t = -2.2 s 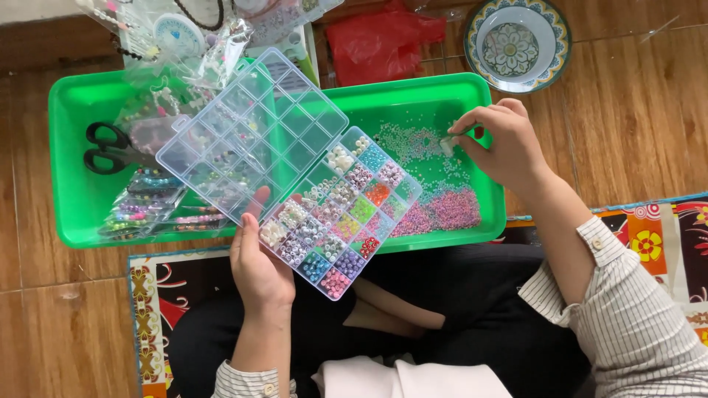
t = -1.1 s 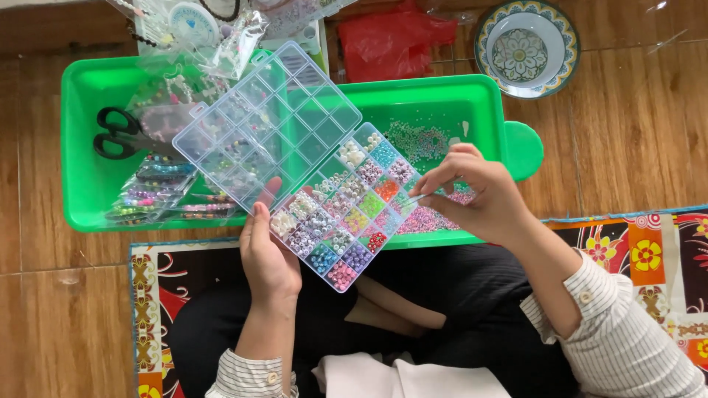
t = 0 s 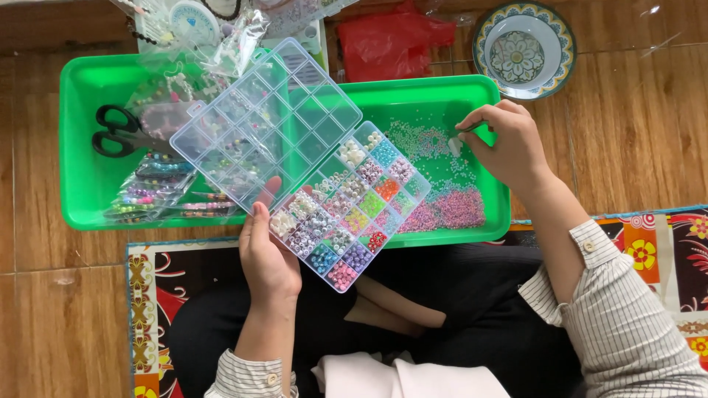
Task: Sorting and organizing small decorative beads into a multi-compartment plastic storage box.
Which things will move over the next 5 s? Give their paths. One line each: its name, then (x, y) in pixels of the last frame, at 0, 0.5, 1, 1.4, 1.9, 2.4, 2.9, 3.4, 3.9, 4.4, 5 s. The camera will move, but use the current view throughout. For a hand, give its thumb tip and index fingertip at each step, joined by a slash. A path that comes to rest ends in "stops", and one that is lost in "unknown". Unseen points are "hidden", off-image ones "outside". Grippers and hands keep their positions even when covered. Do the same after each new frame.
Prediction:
metal tweezers: (470, 128) (450, 167) (475, 122) (470, 122) (466, 125) (417, 200) (461, 140) (467, 124) (466, 124) (419, 185) (395, 236)
right hand: (465, 136)/(466, 129) (433, 177)/(438, 170) (467, 132)/(468, 123) (463, 132)/(464, 123) (460, 135)/(458, 126) (413, 204)/(419, 198) (440, 149)/(448, 139) (457, 125)/(459, 119) (457, 125)/(460, 119) (409, 189)/(414, 183) (389, 239)/(392, 240)

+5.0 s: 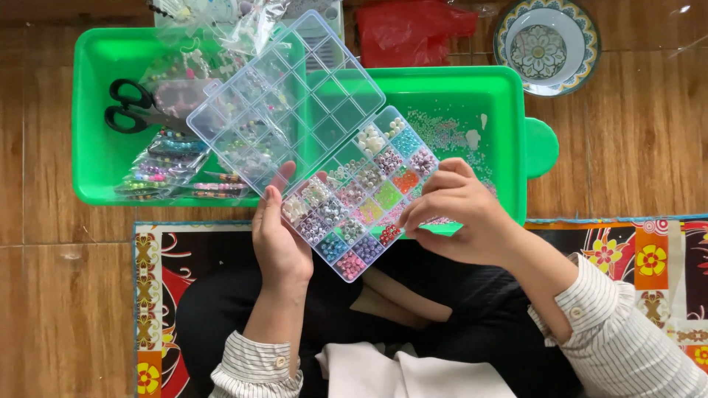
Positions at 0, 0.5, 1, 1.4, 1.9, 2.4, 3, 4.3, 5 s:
clear plastic compartment bead box: (330, 160) (329, 162) (331, 164) (330, 165) (329, 164) (321, 160) (295, 155) (302, 163) (308, 163)
metal tweezers: (412, 227) (422, 215) (432, 203) (441, 193) (434, 191) (449, 179) hidden hidden hidden
left hand: (270, 187)/(287, 164) (271, 189)/(290, 166) (272, 190)/(290, 168) (272, 190)/(290, 168) (270, 191)/(289, 168) (262, 192)/(283, 167) (235, 193)/(251, 170) (245, 194)/(262, 173) (251, 193)/(266, 172)
right hand: (405, 230)/(408, 231) (390, 235)/(389, 245) (395, 233)/(384, 244) (440, 190)/(440, 201) (439, 182)/(433, 196) (449, 189)/(451, 187) (443, 185)/(445, 186) (437, 176)/(438, 180) (444, 174)/(444, 177)

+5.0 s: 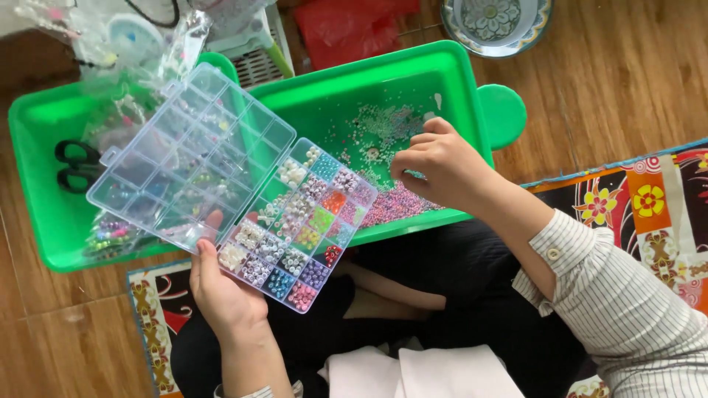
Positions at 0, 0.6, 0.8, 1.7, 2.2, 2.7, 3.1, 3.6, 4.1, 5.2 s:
metal tweezers: hidden hidden (410, 162) hidden hidden hidden hidden hidden hidden (392, 166)
right hand: (404, 174)/(403, 178) (411, 172)/(412, 165) (414, 170)/(398, 157) (400, 164)/(399, 161) (399, 165)/(398, 162) (398, 161)/(397, 155) (384, 178)/(377, 177) (405, 157)/(402, 150) (405, 160)/(402, 155) (385, 172)/(379, 170)

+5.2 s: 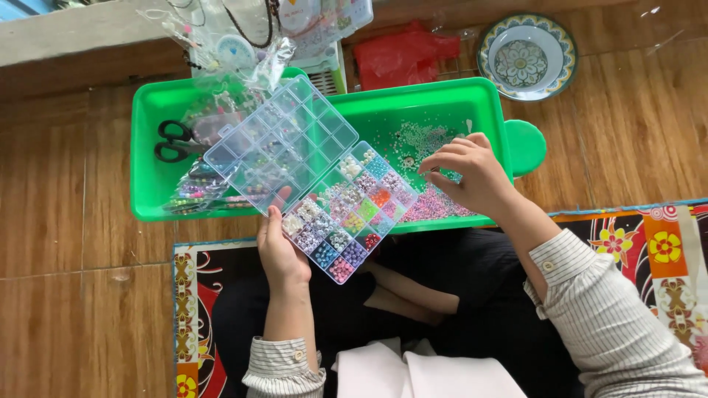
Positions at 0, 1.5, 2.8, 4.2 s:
clear plastic compartment bead box: (321, 181) (292, 318) (310, 162) (310, 156)
metal tweezers: (431, 170) (420, 202) hidden (475, 134)
left hand: (272, 204)/(283, 188) (233, 354)/(249, 322) (252, 193)/(268, 179) (257, 190)/(272, 171)
right hand: (425, 175)/(420, 172) (425, 209)/(412, 203) (438, 153)/(431, 149) (471, 145)/(464, 133)

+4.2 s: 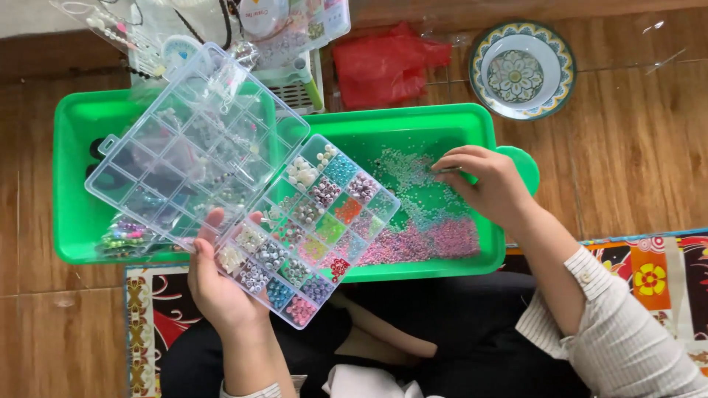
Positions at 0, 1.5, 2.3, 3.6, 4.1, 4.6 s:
clear plastic compartment bead box: (263, 195) (283, 191) (282, 191) (283, 190) (283, 189) (274, 193)
metal tweezers: (448, 170) (419, 198) (442, 173) (440, 176) stops
left hand: (198, 241)/(217, 214) (221, 233)/(241, 207) (222, 233)/(239, 207) (222, 230)/(241, 205) (220, 231)/(239, 205) (213, 234)/(232, 206)
right hand: (443, 181)/(436, 169) (409, 200)/(411, 198) (434, 176)/(436, 173) (426, 176)/(429, 175) stops

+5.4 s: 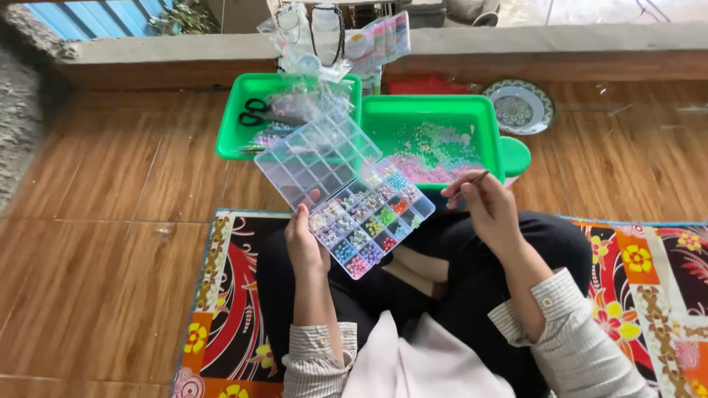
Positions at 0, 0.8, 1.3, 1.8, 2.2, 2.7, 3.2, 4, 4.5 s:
clear plastic compartment bead box: (344, 190) (343, 204) (357, 138) (384, 126) (396, 140) (400, 141) (402, 146) (400, 140) (393, 128)
metal tweezers: (469, 186) (547, 185) (533, 147) (509, 146) hidden hidden hidden (483, 160) (500, 145)
left hand: (302, 207)/(314, 193) (292, 221)/(311, 201) (312, 155)/(324, 141) (341, 134)/(353, 128) (351, 143)/(365, 138) (357, 143)/(372, 137) (361, 146)/(376, 139) (360, 143)/(373, 135) (354, 140)/(366, 130)
right hand: (466, 182)/(455, 185) (538, 199)/(529, 187) (520, 154)/(518, 146) (497, 153)/(499, 147) (486, 165)/(486, 160) (489, 163)/(490, 159) (488, 162)/(489, 160) (480, 165)/(486, 161) (493, 150)/(493, 141)

